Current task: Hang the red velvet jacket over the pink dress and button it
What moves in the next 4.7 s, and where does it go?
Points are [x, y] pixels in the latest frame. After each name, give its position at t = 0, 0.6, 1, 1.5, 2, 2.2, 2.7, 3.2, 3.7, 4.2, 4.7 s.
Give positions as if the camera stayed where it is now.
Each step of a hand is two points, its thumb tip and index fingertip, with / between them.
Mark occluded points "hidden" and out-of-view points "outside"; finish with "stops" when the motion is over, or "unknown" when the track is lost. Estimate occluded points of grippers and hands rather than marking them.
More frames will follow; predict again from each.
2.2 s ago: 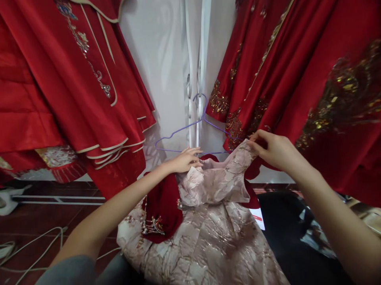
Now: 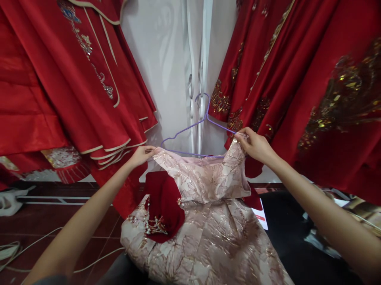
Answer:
red velvet jacket: [164, 206] [164, 206] [164, 206] [164, 206] [162, 203] [158, 188] [192, 141] [192, 140] [199, 141] [203, 140] [201, 146]
left hand: [160, 152]/[159, 153] [161, 146]/[162, 147] [163, 138]/[164, 137] [171, 134]/[171, 143] [168, 165]/[167, 165] [169, 149]/[166, 151] [189, 113]/[190, 116] [192, 114]/[191, 117] [188, 119]/[189, 120] [182, 128]/[191, 124] [152, 140]/[155, 138]
right hand: [236, 136]/[237, 136] [236, 136]/[237, 136] [238, 132]/[237, 134] [234, 136]/[233, 139] [235, 134]/[235, 138] [236, 134]/[236, 138] [222, 131]/[223, 130] [210, 131]/[210, 132] [211, 128]/[213, 128] [244, 129]/[232, 126] [270, 134]/[259, 133]

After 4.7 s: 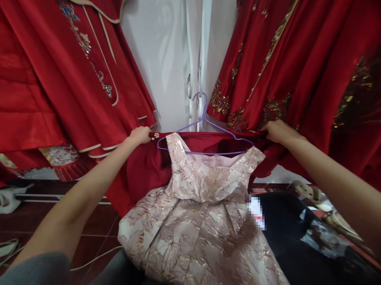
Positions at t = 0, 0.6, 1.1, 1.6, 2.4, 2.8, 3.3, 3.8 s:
red velvet jacket: [199, 146] [197, 148] [156, 165] [154, 167] [153, 168] [152, 170] [151, 169] [153, 166]
left hand: [151, 140]/[153, 138] [163, 139]/[161, 141] [168, 141]/[166, 140] [165, 141]/[166, 140] [163, 142]/[168, 144] [165, 142]/[168, 144] [165, 140]/[169, 140] [172, 131]/[175, 133]
right hand: [268, 135]/[257, 134] [258, 145]/[258, 142] [241, 183]/[231, 174] [237, 191]/[236, 184] [253, 152]/[258, 147] [242, 139]/[245, 138] [228, 138]/[225, 126] [228, 131]/[226, 138]

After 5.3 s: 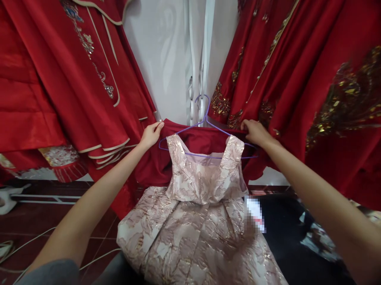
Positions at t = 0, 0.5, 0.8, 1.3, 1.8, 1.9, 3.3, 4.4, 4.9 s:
red velvet jacket: [198, 145] [203, 145] [203, 147] [200, 164] stops
right hand: [249, 135]/[241, 130] [279, 140]/[268, 137] [255, 157]/[254, 152] [212, 172]/[209, 165] [205, 161]/[206, 160] [205, 161]/[206, 159] [208, 159]/[213, 155] [213, 166]/[216, 158] [197, 180]/[204, 173]

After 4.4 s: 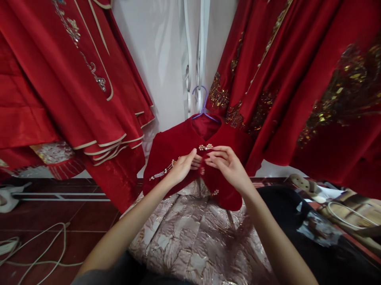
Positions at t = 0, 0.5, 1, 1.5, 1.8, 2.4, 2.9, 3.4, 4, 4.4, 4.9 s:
left hand: [197, 150]/[204, 161] [197, 170]/[196, 159] [182, 166]/[181, 162] [185, 161]/[182, 162] [183, 155]/[183, 158] [184, 160]/[183, 157] [180, 164]/[178, 161] [174, 184]/[179, 176] [183, 184]/[186, 182] [186, 184]/[189, 177] [188, 193]/[185, 185]
right hand: [212, 159]/[215, 151] [196, 174]/[203, 166] [201, 169]/[207, 166] [201, 166]/[199, 162] [188, 159]/[185, 157] [187, 159]/[184, 155] [199, 162]/[195, 159] [202, 187]/[204, 181] [208, 179]/[208, 175] [191, 184]/[194, 179] [192, 186]/[191, 181]

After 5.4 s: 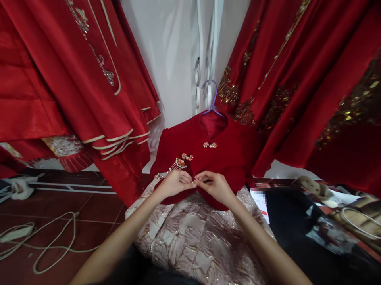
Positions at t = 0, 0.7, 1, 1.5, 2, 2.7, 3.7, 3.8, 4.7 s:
left hand: [196, 187]/[193, 183] [192, 186]/[192, 186] [187, 179]/[186, 172] [193, 187]/[191, 184] [196, 189]/[191, 186] [197, 188]/[192, 185] [189, 158]/[189, 161] [189, 158]/[191, 162] [215, 147]/[216, 147]
right hand: [196, 182]/[194, 180] [195, 184]/[193, 182] [204, 182]/[203, 178] [206, 180]/[204, 180] [199, 188]/[200, 184] [197, 187]/[201, 185] [205, 194]/[209, 190] [206, 194]/[209, 190] [226, 198]/[222, 193]

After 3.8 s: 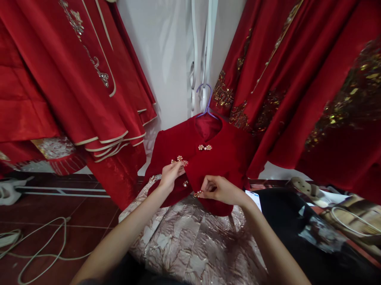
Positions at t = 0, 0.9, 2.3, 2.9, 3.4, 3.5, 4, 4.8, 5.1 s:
pink brocade dress: [195, 237] [195, 237] [195, 237] [203, 216] [204, 216] [204, 215] [206, 215] [207, 214] [206, 222]
red velvet jacket: [199, 162] [203, 163] [200, 137] [196, 142] [191, 143] [159, 160] [160, 194] stops
left hand: [185, 160]/[186, 163] [210, 149]/[211, 149] [164, 128]/[164, 125] [158, 127]/[159, 125] [155, 131]/[154, 134] [151, 139]/[151, 142] [173, 161]/[170, 162] [160, 136]/[156, 138] [165, 158]/[161, 159]
right hand: [201, 196]/[204, 192] [220, 199]/[217, 194] [235, 144]/[240, 139] [240, 157]/[240, 154] [233, 140]/[236, 141] [234, 138]/[236, 141] [237, 134]/[239, 136] [257, 134]/[258, 136] [257, 163]/[257, 166]

